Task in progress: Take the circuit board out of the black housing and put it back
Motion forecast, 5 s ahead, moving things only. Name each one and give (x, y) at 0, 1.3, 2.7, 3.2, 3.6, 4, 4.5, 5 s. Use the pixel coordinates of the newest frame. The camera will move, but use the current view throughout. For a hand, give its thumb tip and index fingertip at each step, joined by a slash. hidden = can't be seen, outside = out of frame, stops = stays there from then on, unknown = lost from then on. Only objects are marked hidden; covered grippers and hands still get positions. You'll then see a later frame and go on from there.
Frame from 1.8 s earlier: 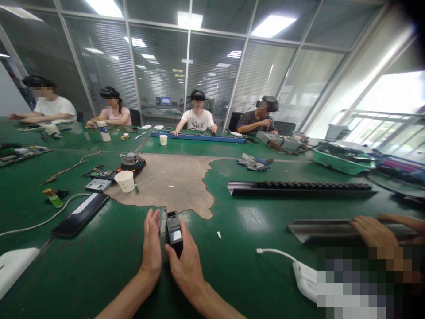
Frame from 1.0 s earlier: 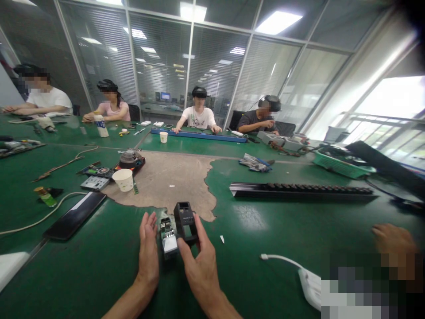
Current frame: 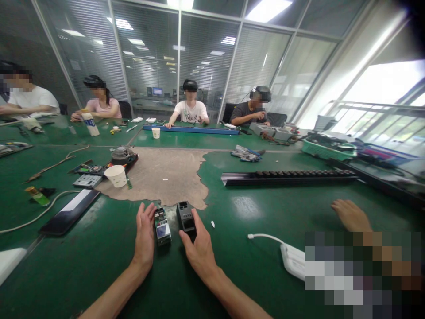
black plastic housing: (187, 220) (162, 230) (190, 217) (164, 221) (163, 229) (164, 229) (184, 212) (190, 217)
right hand: (186, 231)/(194, 209) (160, 248)/(170, 217) (188, 230)/(198, 206) (161, 238)/(171, 208) (162, 250)/(171, 217) (163, 247)/(171, 217) (183, 226)/(195, 202) (190, 228)/(199, 203)

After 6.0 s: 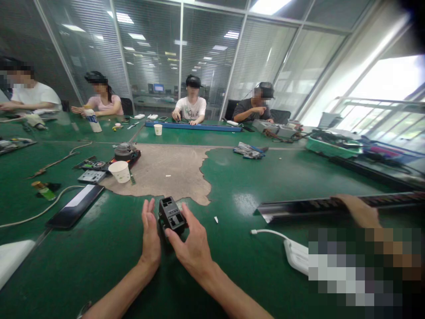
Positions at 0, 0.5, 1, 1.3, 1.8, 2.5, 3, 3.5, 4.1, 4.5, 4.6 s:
black plastic housing: (172, 216) (169, 224) (170, 224) (171, 217) (192, 212) (188, 207) (170, 218) (171, 221) (161, 219) (161, 224) (162, 226)
left hand: (148, 215)/(148, 201) (148, 215)/(146, 201) (148, 215)/(146, 201) (147, 214)/(147, 201) (148, 214)/(148, 200) (149, 214)/(148, 200) (147, 215)/(146, 201) (142, 215)/(141, 201) (130, 211)/(131, 197) (132, 213)/(137, 199) (133, 212)/(139, 199)
right hand: (171, 230)/(183, 204) (166, 241)/(178, 210) (166, 241)/(173, 227) (172, 233)/(174, 223) (196, 222)/(200, 220) (193, 218)/(195, 211) (174, 231)/(178, 219) (171, 238)/(177, 223) (161, 239)/(166, 213) (163, 238)/(168, 214) (161, 241)/(165, 216)

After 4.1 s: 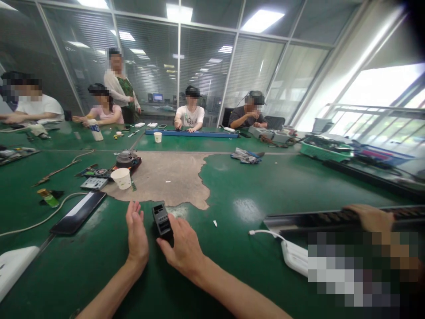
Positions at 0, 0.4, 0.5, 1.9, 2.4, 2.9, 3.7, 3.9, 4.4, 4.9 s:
black plastic housing: (163, 222) (163, 227) (163, 229) (187, 215) (181, 208) (163, 222) (165, 225) (180, 208) (185, 216) (173, 213)
left hand: (133, 215)/(133, 202) (135, 217)/(140, 204) stops
right hand: (162, 241)/(167, 216) (164, 240)/(169, 217) (163, 243)/(167, 219) (192, 226)/(193, 212) (185, 220)/(187, 207) (166, 239)/(170, 218) (167, 237)/(171, 220) (184, 221)/(185, 208) (187, 228)/(195, 212) (178, 225)/(181, 217)

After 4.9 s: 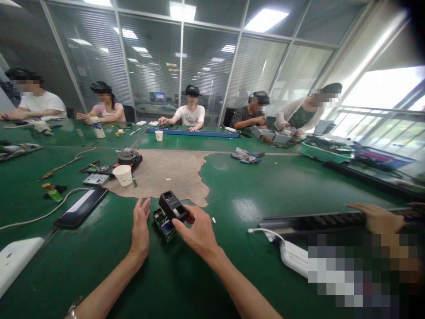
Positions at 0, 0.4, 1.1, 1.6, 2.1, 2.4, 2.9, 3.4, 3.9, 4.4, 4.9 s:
black plastic housing: (173, 207) (164, 219) (164, 225) (179, 207) (186, 210) (187, 210) (168, 215) (164, 220) (163, 224) (170, 210) (183, 212)
left hand: (140, 210)/(142, 199) (141, 210)/(152, 200) unknown
right hand: (178, 220)/(180, 212) (166, 234)/(171, 220) (166, 239)/(171, 216) (182, 217)/(189, 198) (189, 219)/(196, 200) (191, 220)/(195, 201) (170, 229)/(177, 206) (161, 241)/(172, 211) (164, 240)/(173, 212) (175, 223)/(183, 200) (185, 222)/(192, 199)

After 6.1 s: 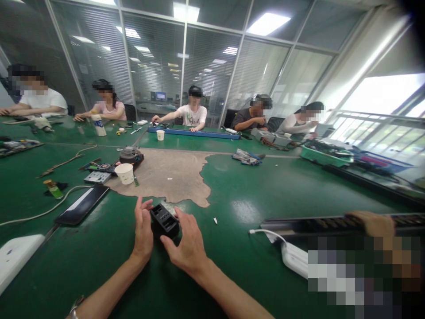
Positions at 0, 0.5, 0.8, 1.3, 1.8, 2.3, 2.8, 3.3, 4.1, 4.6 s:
black plastic housing: (165, 221) (167, 226) (167, 224) (187, 207) (187, 207) (165, 217) (161, 225) (168, 224) (189, 210) (189, 212)
left hand: (143, 211)/(142, 198) (145, 210)/(143, 197) (147, 210)/(144, 198) (151, 211)/(148, 199) (148, 211)/(147, 201) (145, 211)/(144, 200) (143, 211)/(144, 200) (147, 208)/(150, 198) (143, 210)/(143, 198) (143, 211)/(143, 199)
right hand: (166, 237)/(176, 209) (170, 237)/(177, 210) (169, 237)/(176, 212) (188, 216)/(199, 197) (190, 215)/(200, 194) (163, 228)/(176, 200) (160, 243)/(169, 210) (168, 241)/(176, 212) (191, 219)/(199, 198) (192, 219)/(199, 200)

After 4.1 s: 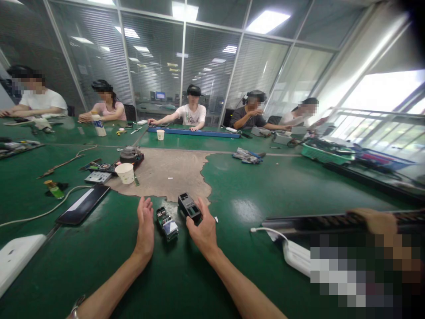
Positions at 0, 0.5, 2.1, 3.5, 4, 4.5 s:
black plastic housing: (190, 209) (190, 211) (167, 221) (172, 215) (167, 225) (167, 223)
right hand: (192, 218)/(200, 197) (193, 219)/(200, 199) (168, 234)/(176, 206) (173, 226)/(182, 200) (164, 241)/(173, 210) (169, 242)/(175, 211)

